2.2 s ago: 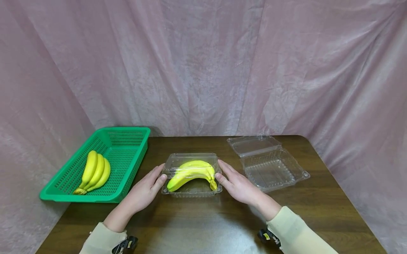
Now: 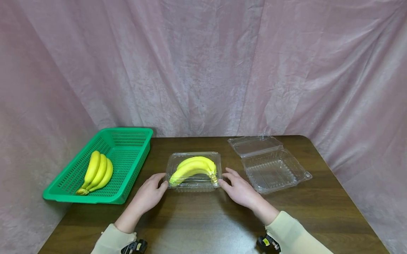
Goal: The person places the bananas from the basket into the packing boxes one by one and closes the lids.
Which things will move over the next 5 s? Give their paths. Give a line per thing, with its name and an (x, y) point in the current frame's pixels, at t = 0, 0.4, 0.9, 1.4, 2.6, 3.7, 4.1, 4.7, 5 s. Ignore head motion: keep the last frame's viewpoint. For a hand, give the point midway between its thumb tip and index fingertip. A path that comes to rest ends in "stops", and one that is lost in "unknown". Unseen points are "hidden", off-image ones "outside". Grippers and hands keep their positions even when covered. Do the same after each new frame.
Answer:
left hand: (165, 177) (166, 180) (165, 181) (165, 182) (165, 183) (165, 183) (164, 178) (166, 168) (172, 170)
right hand: (218, 178) (218, 182) (219, 181) (219, 183) (218, 182) (218, 182) (218, 178) (214, 169) (210, 172)

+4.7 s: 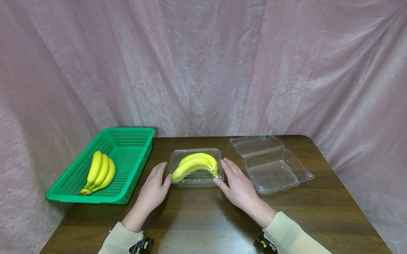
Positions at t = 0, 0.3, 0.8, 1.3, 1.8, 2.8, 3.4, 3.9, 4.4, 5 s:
clear plastic clamshell box: (196, 168) (196, 168) (196, 168) (196, 168) (193, 166) (186, 156) (183, 152) (181, 149) stops
bunch of yellow bananas: (196, 164) (196, 164) (196, 164) (196, 163) (194, 161) (187, 153) (183, 148) (181, 145) stops
left hand: (167, 168) (174, 170) (181, 176) (185, 181) (183, 178) (178, 166) (174, 160) (171, 155) (170, 154) unknown
right hand: (216, 169) (212, 173) (207, 178) (206, 181) (203, 177) (196, 165) (190, 161) unknown

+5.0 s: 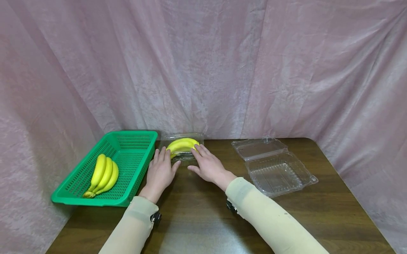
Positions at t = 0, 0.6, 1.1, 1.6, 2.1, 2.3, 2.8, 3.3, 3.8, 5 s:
right hand: (188, 157) (189, 157) (195, 160) (207, 164) (220, 164) (226, 165) (239, 167) (253, 168) (267, 170) (287, 171)

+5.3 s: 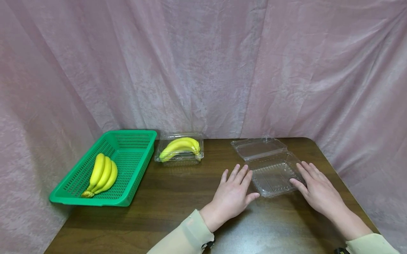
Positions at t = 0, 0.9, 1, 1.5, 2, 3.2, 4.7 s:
clear plastic clamshell box: (271, 167) (270, 167) (270, 167) (268, 167) (263, 167) (250, 166) (237, 165)
left hand: (253, 182) (258, 189) (258, 189) (255, 189) (250, 186) (233, 181) (217, 178)
right hand: (291, 171) (293, 174) (293, 174) (291, 176) (286, 177) (271, 181) (257, 180)

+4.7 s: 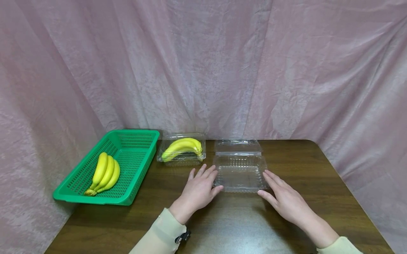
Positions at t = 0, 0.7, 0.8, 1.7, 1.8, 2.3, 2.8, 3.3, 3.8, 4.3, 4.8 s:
left hand: (219, 179) (215, 180) (215, 179) (214, 178) (213, 176) (206, 169) (192, 161) (177, 155) (162, 152) (150, 152) unknown

